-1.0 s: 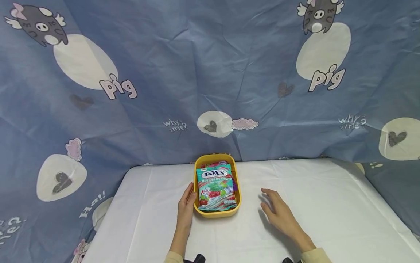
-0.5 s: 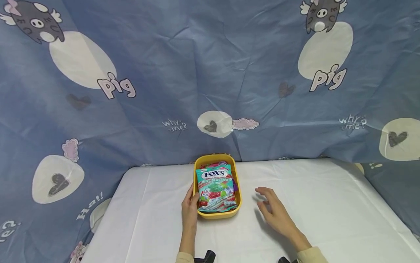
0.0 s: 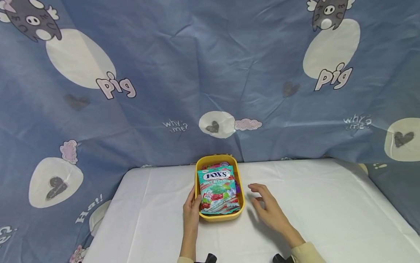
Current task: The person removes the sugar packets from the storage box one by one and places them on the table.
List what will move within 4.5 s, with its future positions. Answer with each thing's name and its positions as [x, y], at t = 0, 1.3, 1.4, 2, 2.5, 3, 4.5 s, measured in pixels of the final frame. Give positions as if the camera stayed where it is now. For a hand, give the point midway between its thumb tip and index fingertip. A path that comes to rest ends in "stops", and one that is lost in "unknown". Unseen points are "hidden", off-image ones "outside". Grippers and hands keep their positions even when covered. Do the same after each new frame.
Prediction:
teal Fox's mint candy packet: [218, 191] [218, 191] [218, 191] [216, 192] [215, 190] [213, 188] [228, 182]
right hand: [246, 193] [223, 190] [222, 191] [217, 191] [219, 190] [221, 187] [236, 176]

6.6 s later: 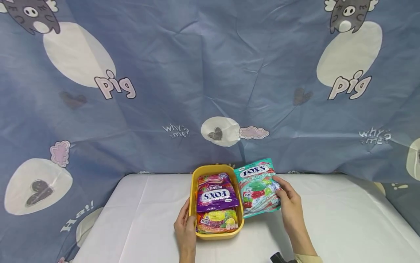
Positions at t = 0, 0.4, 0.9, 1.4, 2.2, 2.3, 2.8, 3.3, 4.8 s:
teal Fox's mint candy packet: [259, 188] [261, 188] [259, 193] [259, 199] [257, 200] [258, 200] stops
right hand: [271, 183] [274, 183] [271, 188] [272, 193] [270, 197] [271, 197] [275, 197] [278, 198] [247, 191]

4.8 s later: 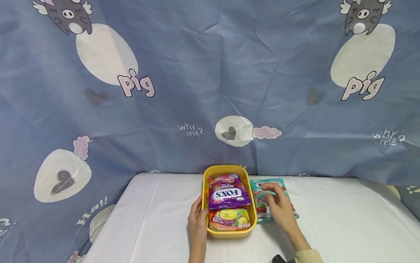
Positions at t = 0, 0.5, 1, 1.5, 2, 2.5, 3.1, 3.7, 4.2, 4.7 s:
right hand: [259, 190] [241, 187] [230, 188] [226, 184] [225, 182] [223, 180] [223, 182] [224, 180] [229, 176] [227, 177]

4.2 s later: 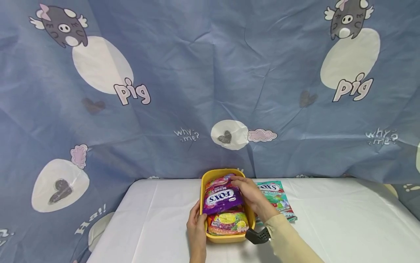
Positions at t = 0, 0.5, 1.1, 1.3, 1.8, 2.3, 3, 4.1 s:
purple Fox's berries candy packet: [222, 194] [221, 192] [222, 194] [223, 193] [225, 194] [229, 197] [250, 198] [258, 199]
right hand: [226, 180] [224, 180] [226, 182] [226, 182] [230, 181] [235, 183] [257, 188] [266, 187]

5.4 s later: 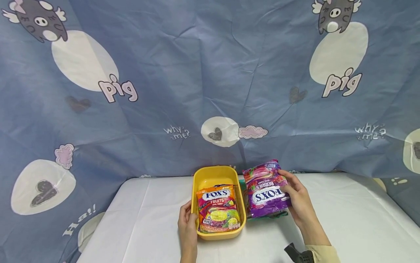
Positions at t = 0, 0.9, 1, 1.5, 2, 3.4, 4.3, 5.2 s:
purple Fox's berries candy packet: [266, 189] [280, 188] [281, 187] [285, 188] [291, 189] [296, 192] [296, 198] [298, 198]
right hand: [275, 179] [289, 177] [290, 176] [295, 177] [299, 177] [305, 178] [310, 193] [312, 196]

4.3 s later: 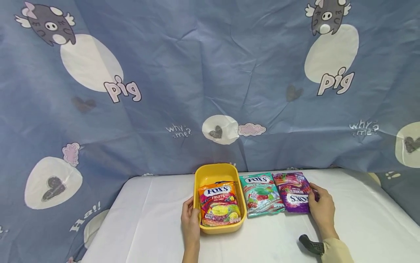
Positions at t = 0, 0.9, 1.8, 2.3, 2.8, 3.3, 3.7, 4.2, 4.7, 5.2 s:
right hand: [308, 189] [309, 191] [301, 196] [270, 198] [259, 196] [240, 194] [229, 196] [226, 194] [220, 193] [218, 194]

